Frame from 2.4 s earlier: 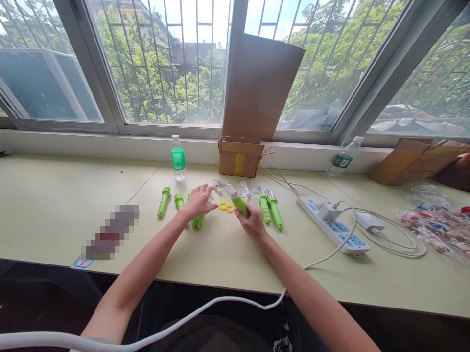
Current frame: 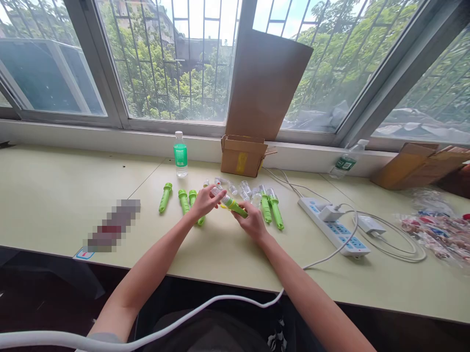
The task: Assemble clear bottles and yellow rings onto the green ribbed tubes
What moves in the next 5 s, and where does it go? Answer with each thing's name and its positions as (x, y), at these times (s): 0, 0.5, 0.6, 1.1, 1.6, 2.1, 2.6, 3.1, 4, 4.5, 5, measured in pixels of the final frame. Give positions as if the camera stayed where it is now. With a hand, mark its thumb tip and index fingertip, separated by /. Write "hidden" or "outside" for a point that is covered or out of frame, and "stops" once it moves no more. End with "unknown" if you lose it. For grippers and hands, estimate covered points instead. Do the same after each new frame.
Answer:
left hand: (226, 193)/(221, 197) (229, 196)/(222, 191) stops

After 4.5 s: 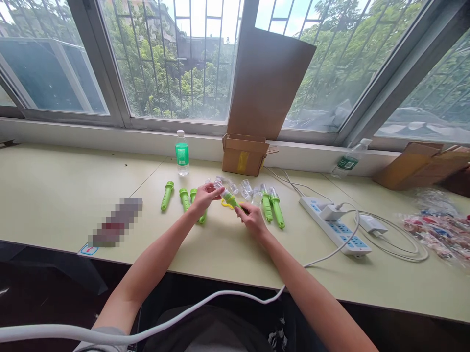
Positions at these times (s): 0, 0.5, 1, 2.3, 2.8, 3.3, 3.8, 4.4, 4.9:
right hand: (235, 208)/(234, 213) (238, 206)/(234, 215) (235, 208)/(235, 202) (234, 208)/(231, 206) (236, 205)/(232, 214) (235, 208)/(233, 204) (237, 205)/(230, 214) (233, 208)/(230, 207) (234, 206)/(231, 214)

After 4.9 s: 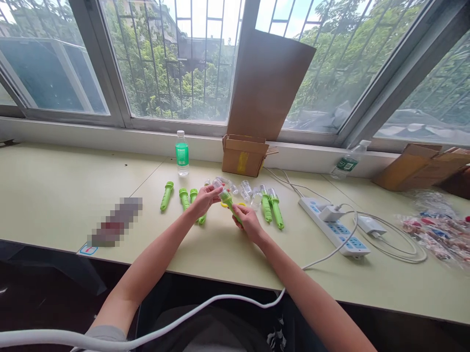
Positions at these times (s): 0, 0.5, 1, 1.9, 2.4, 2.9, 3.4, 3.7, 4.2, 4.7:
green ribbed tube: (232, 207) (234, 202) (237, 211) (241, 200) (276, 190) (282, 202) (283, 205) stops
small clear bottle: (219, 187) (220, 187) (221, 187) (230, 181) (273, 167) (278, 189) (278, 194) stops
left hand: (223, 188)/(227, 187) (224, 188)/(226, 189) (225, 189)/(227, 190) (235, 214)/(222, 217) (232, 203)/(228, 205) (225, 199)/(225, 203) (224, 201)/(222, 201) (223, 205)/(223, 201) (223, 209)/(220, 200) (226, 209)/(224, 201)
right hand: (234, 206)/(231, 214) (235, 208)/(234, 201) (235, 208)/(230, 213) (241, 205)/(243, 196) (275, 197)/(284, 188) (281, 206)/(288, 201) (280, 209)/(287, 205) (280, 209)/(286, 206) (280, 206)/(285, 205) (279, 203)/(285, 201)

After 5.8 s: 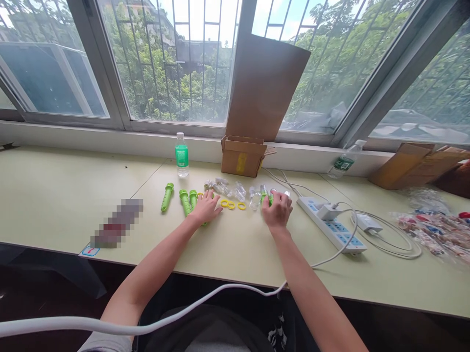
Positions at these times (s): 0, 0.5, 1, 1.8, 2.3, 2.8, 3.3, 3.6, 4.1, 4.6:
yellow ring: (225, 204) (225, 204) (225, 204) (225, 204) (225, 204) (225, 204) (225, 204) (223, 202) (222, 201) (217, 183)
left hand: (222, 209)/(220, 199) (216, 206)/(221, 200) (217, 205)/(223, 200) (218, 208)/(221, 201) (219, 209)/(221, 201) (217, 209)/(223, 205) (220, 207)/(221, 208) (222, 205)/(222, 205) (223, 204)/(222, 205) (217, 191)/(217, 190)
right hand: (268, 199)/(270, 193) (267, 199)/(269, 192) (264, 199)/(266, 192) (232, 219)/(229, 219) (232, 219)/(229, 217) stops

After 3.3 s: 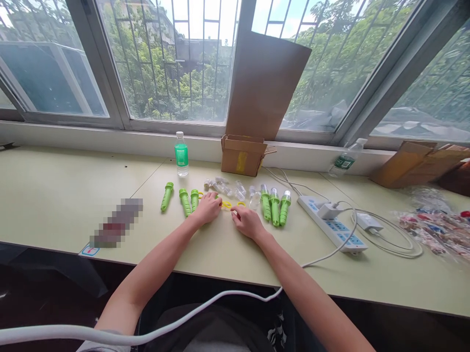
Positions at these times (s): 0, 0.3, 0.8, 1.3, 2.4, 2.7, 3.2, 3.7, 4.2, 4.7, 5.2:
green ribbed tube: hidden hidden (201, 229) (207, 224) (228, 207) (227, 206) (228, 205) (229, 202) stops
yellow ring: (225, 202) (223, 201) (223, 200) (217, 183) (219, 183) (220, 183) (219, 183) (218, 184) stops
left hand: (221, 207)/(221, 207) (222, 204)/(222, 205) (223, 203)/(222, 205) (217, 190)/(217, 190) (219, 191)/(219, 191) (219, 192)/(220, 192) (219, 192)/(218, 191) (220, 193)/(219, 193) stops

